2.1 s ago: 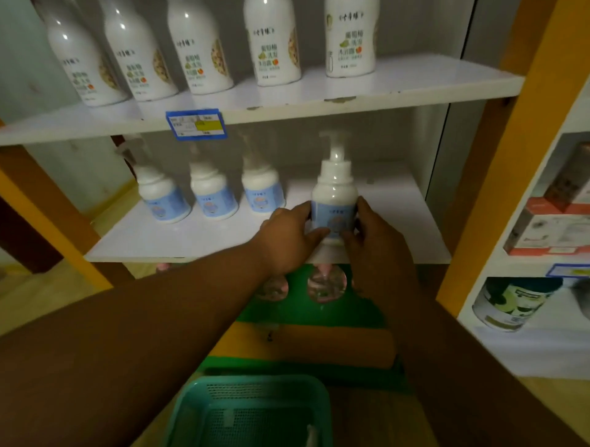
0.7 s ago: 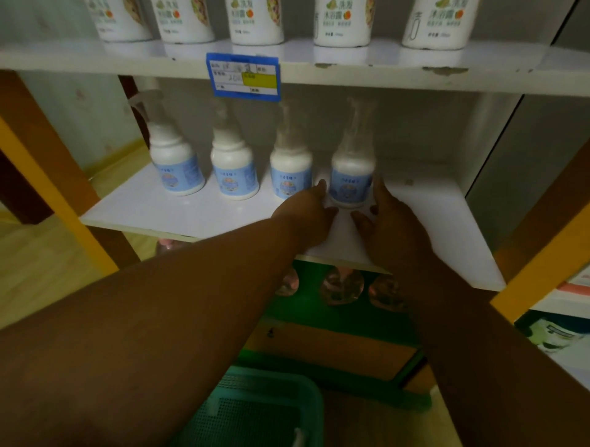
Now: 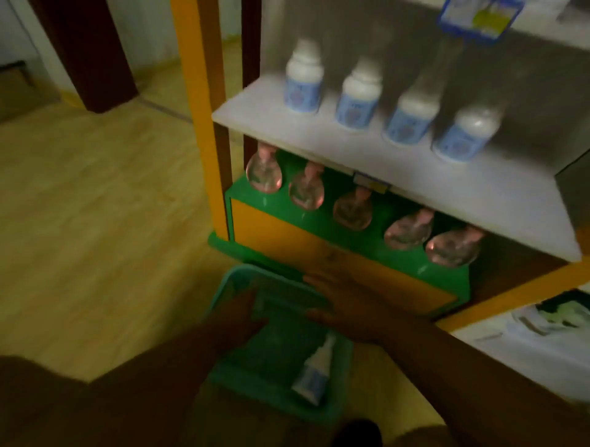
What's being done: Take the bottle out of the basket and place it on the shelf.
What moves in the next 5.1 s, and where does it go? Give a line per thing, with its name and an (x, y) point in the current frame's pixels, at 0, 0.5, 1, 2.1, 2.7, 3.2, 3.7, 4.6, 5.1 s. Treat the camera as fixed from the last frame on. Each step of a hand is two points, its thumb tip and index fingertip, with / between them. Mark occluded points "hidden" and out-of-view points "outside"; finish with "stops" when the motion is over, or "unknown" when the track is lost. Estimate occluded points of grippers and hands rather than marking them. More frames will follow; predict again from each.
white pump bottle with blue label: (316, 371) (316, 371) (305, 372) (357, 192) (523, 193) (524, 169) (521, 152) stops
left hand: (266, 320)/(252, 284) (283, 352)/(282, 342) (291, 378)/(286, 368) (350, 251)/(356, 218) (538, 238)/(538, 198) (532, 195)/(530, 168) (519, 170)/(511, 161) (512, 167)/(508, 154) (507, 172)/(507, 155)
right hand: (305, 308)/(304, 271) (293, 361)/(308, 356) (289, 361)/(299, 360) (390, 220)/(379, 200) (571, 216)/(586, 174) (542, 187)/(564, 161) (529, 168)/(562, 144) (533, 168)/(567, 145) (534, 168)/(570, 147)

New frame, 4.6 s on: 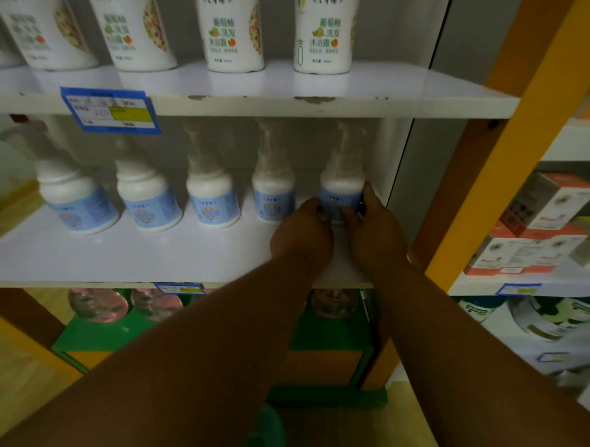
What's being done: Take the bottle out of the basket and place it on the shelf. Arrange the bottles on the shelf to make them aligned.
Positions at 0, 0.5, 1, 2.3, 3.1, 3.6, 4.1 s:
white pump bottle with blue label: (72, 191) (72, 191) (72, 191) (50, 195) (44, 200) stops
white pump bottle with blue label: (343, 182) (343, 183) (349, 193) stops
left hand: (325, 211)/(322, 198) (325, 217)/(321, 199) (178, 292)/(188, 255) (38, 215)/(50, 201) (33, 221)/(44, 206) (98, 241)/(89, 198) (108, 245)/(112, 215)
right hand: (343, 205)/(362, 175) (344, 206)/(364, 175) (329, 214)/(346, 193) (63, 230)/(75, 206) (60, 223)/(69, 213) (145, 229)/(161, 192) (145, 221)/(145, 205)

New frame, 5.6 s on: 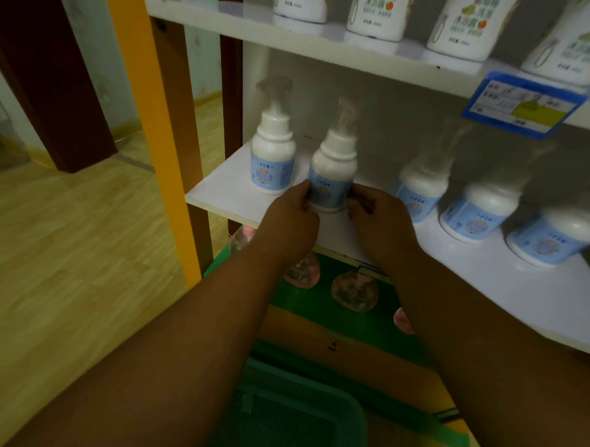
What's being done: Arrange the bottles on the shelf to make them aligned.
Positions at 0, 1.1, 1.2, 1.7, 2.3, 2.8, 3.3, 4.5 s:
white pump bottle with blue label: (423, 185) (423, 185) (423, 185) (421, 186) (399, 189) stops
left hand: (308, 209)/(314, 182) (311, 212)/(308, 178) (309, 222)/(307, 181) (397, 209)/(389, 179) (369, 224)/(373, 188) (359, 225)/(373, 199) (363, 227)/(366, 190) (466, 252)/(466, 208)
right hand: (351, 198)/(347, 181) (353, 200)/(354, 175) (386, 192)/(390, 174) (421, 211)/(468, 175) (422, 211)/(422, 187) (405, 213)/(415, 188) (406, 211)/(417, 187) (479, 247)/(506, 225)

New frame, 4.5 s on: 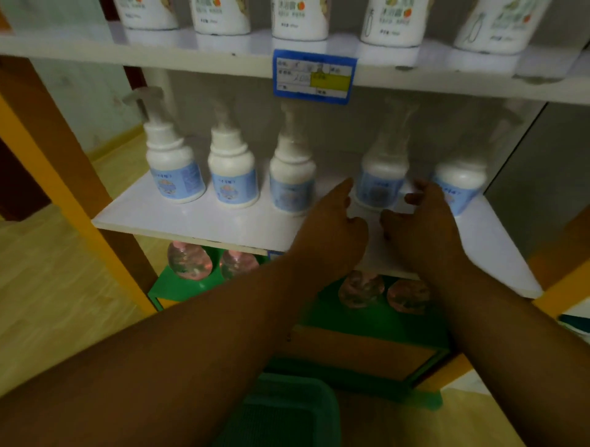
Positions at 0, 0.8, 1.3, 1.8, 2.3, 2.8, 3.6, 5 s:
white pump bottle with blue label: (384, 170) (360, 182) stops
white pump bottle with blue label: (461, 179) (461, 179) (461, 179) (461, 179) (461, 179) (461, 179) (450, 182) (441, 193)
left hand: (357, 220)/(354, 179) (334, 225)/(339, 198) (328, 228)/(330, 192) (330, 241)/(328, 192) (324, 233)/(321, 191) (425, 236)/(429, 192) (415, 222)/(407, 185) (430, 216)/(407, 186)
right hand: (384, 213)/(406, 187) (368, 207)/(375, 187) (359, 208)/(372, 196) (362, 208)/(374, 196) (374, 208)/(387, 196) (460, 219)/(498, 203) (432, 209)/(470, 182) (444, 220)/(447, 199)

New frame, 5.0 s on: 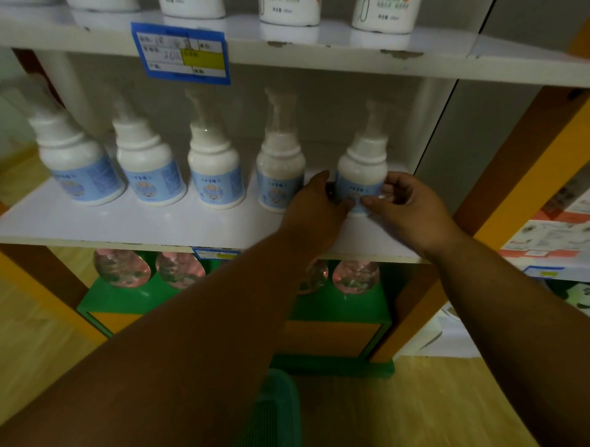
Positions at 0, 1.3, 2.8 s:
left hand: (352, 197)/(332, 170) (330, 219)/(337, 185) (273, 228)/(263, 184)
right hand: (366, 200)/(369, 179) (375, 191)/(398, 164) (294, 207)/(297, 173)

